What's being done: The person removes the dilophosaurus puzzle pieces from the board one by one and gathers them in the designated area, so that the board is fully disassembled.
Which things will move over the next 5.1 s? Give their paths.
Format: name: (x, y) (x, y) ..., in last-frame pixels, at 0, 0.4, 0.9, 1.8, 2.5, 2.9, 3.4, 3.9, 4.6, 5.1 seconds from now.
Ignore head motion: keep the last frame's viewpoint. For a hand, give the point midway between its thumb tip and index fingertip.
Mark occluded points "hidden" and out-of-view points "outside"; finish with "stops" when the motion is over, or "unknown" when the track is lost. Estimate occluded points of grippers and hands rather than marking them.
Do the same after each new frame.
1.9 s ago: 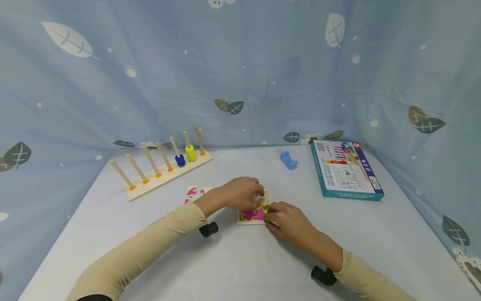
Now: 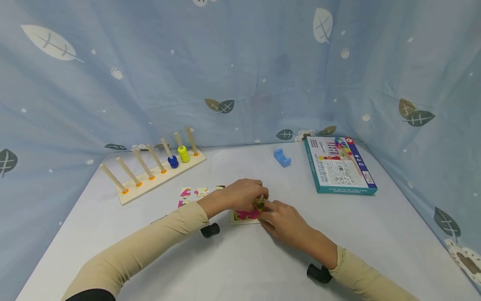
yellow-green puzzle piece: (259, 203) (260, 203) (252, 196) (219, 201) stops
pink and green corner puzzle piece: (240, 215) (240, 215) (240, 215) (240, 215) (240, 215) (240, 215) (239, 214) (240, 214) (238, 211) (226, 203)
left hand: (260, 207) (260, 207) (252, 198) (219, 203) (219, 204) (227, 206) (239, 215) (241, 219) (241, 218) (229, 208)
right hand: (258, 225) (258, 225) (258, 226) (258, 225) (258, 225) (254, 219) (247, 212) stops

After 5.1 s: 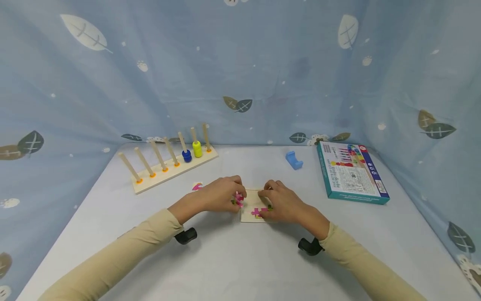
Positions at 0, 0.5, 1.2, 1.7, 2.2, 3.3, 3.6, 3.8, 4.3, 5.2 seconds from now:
pink and green corner puzzle piece: (238, 200) (211, 195) (193, 207) (188, 212) (188, 215) hidden hidden (190, 212) stops
left hand: (240, 205) (213, 200) (195, 212) (191, 217) (190, 218) (231, 215) (251, 212) (257, 214) (262, 219) (262, 219)

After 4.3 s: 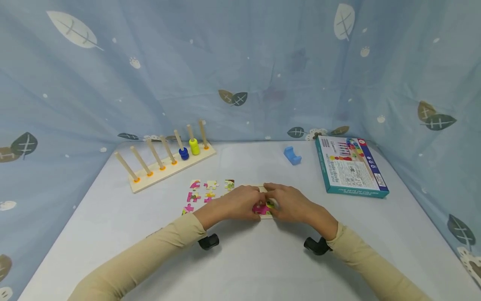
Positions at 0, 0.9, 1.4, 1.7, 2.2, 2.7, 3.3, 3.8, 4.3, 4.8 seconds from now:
mostly pink puzzle piece: (260, 209) (259, 210) (251, 203) (237, 197) (215, 200) (208, 207) (207, 212) (207, 212) hidden hidden
left hand: (260, 215) (260, 215) (254, 208) (239, 202) (219, 204) (211, 212) (208, 218) (209, 216) (230, 214) (256, 214)

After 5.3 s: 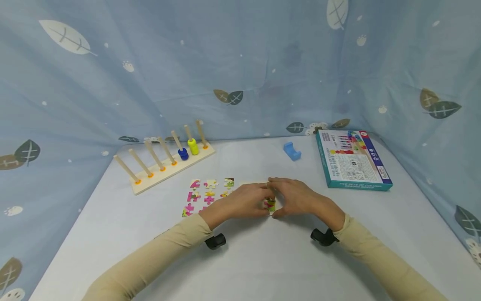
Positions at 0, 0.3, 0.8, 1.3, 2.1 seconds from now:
green corner puzzle piece with pink tab: (270, 204) (270, 204) (270, 203) (271, 202) (231, 196)
left hand: (270, 209) (270, 209) (272, 210) (271, 211) (233, 203)

